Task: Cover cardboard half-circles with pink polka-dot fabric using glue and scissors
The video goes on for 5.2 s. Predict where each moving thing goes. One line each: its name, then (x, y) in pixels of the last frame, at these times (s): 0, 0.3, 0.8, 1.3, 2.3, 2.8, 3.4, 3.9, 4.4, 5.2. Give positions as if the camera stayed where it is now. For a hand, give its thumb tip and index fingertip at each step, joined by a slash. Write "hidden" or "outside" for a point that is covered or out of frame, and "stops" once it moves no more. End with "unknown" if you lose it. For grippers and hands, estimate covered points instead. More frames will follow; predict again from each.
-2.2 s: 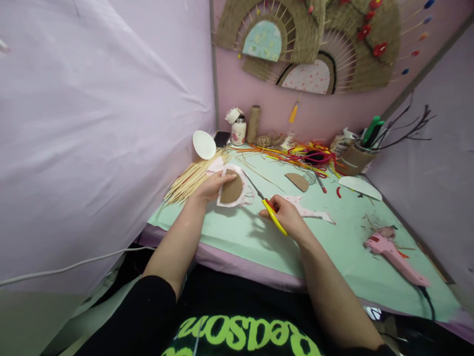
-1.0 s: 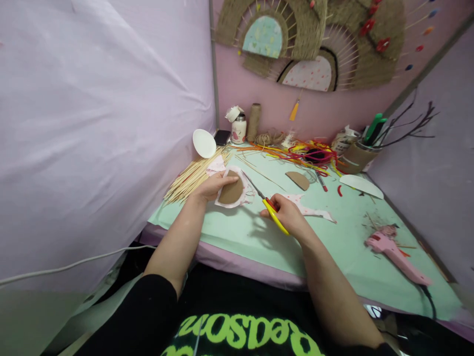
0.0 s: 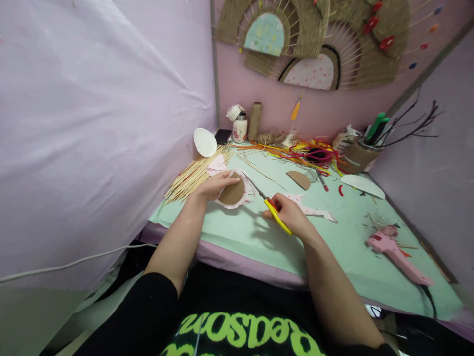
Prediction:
cardboard half-circle with pink fabric backing: (233, 191) (232, 190) (234, 192) (233, 194) (233, 198) (233, 198) (233, 199) (234, 184) (240, 187) (247, 197)
scissors with yellow and red handles: (267, 200) (268, 200) (268, 201) (267, 201) (268, 202) (268, 202) (271, 200) (277, 190) (271, 194) (279, 196)
left hand: (242, 180)/(240, 181) (241, 179)/(240, 180) (240, 177)/(240, 182) (243, 181)/(241, 185) (243, 184)/(243, 189) (243, 185)/(242, 190) (244, 186)/(245, 191) (238, 173)/(237, 171) (242, 178)/(244, 175) (255, 188)/(255, 179)
right hand: (262, 211)/(274, 209) (260, 210)/(275, 209) (263, 212)/(274, 209) (262, 212)/(274, 209) (263, 214)/(275, 210) (261, 212)/(276, 211) (262, 207)/(279, 209) (275, 196)/(283, 200) (273, 191)/(273, 194) (254, 182)/(256, 188)

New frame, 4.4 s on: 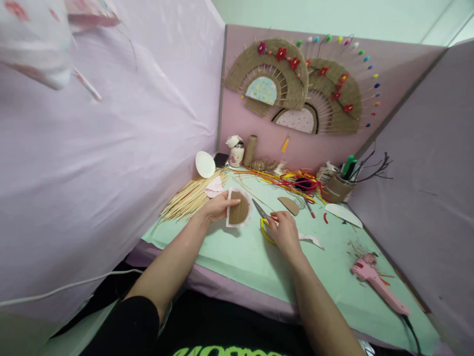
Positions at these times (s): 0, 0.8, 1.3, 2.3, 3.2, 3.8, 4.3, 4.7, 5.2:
cardboard half-circle with pink fabric backing: (238, 209) (244, 219) (246, 217) (233, 202) (230, 200) (230, 201) (231, 201) (230, 201) (232, 204)
scissors with yellow and red handles: (266, 218) (274, 220) (274, 220) (267, 217) (254, 208) (255, 209) stops
left hand: (242, 201)/(242, 197) (253, 211)/(253, 203) (252, 209)/(250, 203) (237, 195)/(236, 191) (231, 191)/(233, 187) (233, 192)/(234, 189) (234, 191)/(235, 188) (234, 191)/(234, 188) (237, 194)/(236, 192)
right hand: (268, 215)/(268, 217) (252, 205)/(253, 211) (256, 205)/(256, 211) (272, 223)/(275, 226) (248, 219)/(259, 215) (249, 219)/(261, 217) (250, 217)/(263, 219) (254, 219)/(265, 219) (254, 221)/(266, 217)

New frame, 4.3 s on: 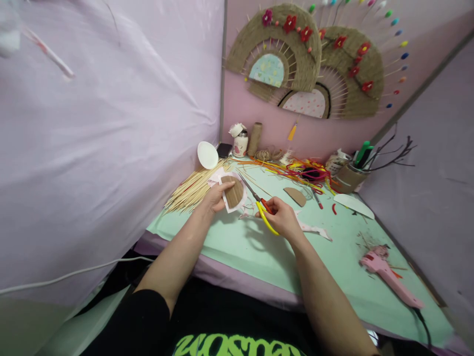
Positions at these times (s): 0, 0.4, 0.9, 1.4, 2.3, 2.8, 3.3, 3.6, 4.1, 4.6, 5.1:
cardboard half-circle with pink fabric backing: (233, 193) (233, 192) (235, 196) (235, 197) (236, 197) (236, 198) (236, 197) (236, 196) (241, 187) (239, 191) (239, 193)
scissors with yellow and red handles: (259, 201) (262, 201) (262, 201) (262, 203) (263, 204) (263, 204) (264, 204) (266, 204) (273, 201) stops
left hand: (237, 183)/(237, 179) (237, 183)/(236, 179) (240, 186)/(239, 183) (240, 187)/(239, 184) (242, 187)/(240, 186) (242, 187)/(240, 186) (241, 187)/(241, 186) (241, 188)/(241, 187) (250, 179)/(250, 180) (246, 182)/(246, 183) (248, 184)/(248, 185)
right hand: (254, 209)/(267, 210) (258, 211)/(269, 210) (258, 213)/(270, 209) (259, 214)/(270, 210) (258, 214)/(271, 212) (258, 215)/(272, 212) (258, 214)/(272, 213) (260, 215)/(273, 213) (266, 211)/(280, 211) stops

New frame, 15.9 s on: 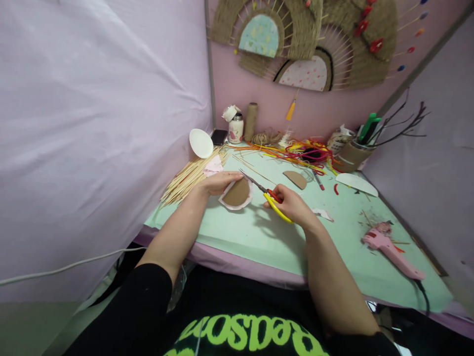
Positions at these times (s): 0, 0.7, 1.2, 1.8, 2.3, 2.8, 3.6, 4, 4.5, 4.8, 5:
cardboard half-circle with pink fabric backing: (236, 193) (235, 193) (235, 192) (243, 178) (256, 197) (255, 198) (299, 183) (327, 174) (456, 106) (294, 192) (261, 192)
scissors with yellow and red handles: (267, 192) (267, 193) (272, 188) (274, 190) (281, 194) stops
bunch of thin fabric trimmings: (249, 198) (249, 198) (249, 198) (249, 198) hidden hidden (246, 188) (255, 186) hidden hidden hidden
left hand: (246, 176)/(244, 181) (245, 175)/(244, 181) (244, 173)/(245, 179) (243, 171)/(245, 165) (263, 194)/(265, 187) (262, 193)/(265, 184) (248, 197)/(248, 179) (257, 186)/(254, 189) outside (288, 184)/(290, 194) (264, 176)/(263, 175)
right hand: (262, 203)/(275, 200) (262, 202)/(275, 201) (268, 195)/(279, 198) (279, 198)/(279, 195) (269, 183)/(269, 192) (265, 186)/(267, 192) unknown

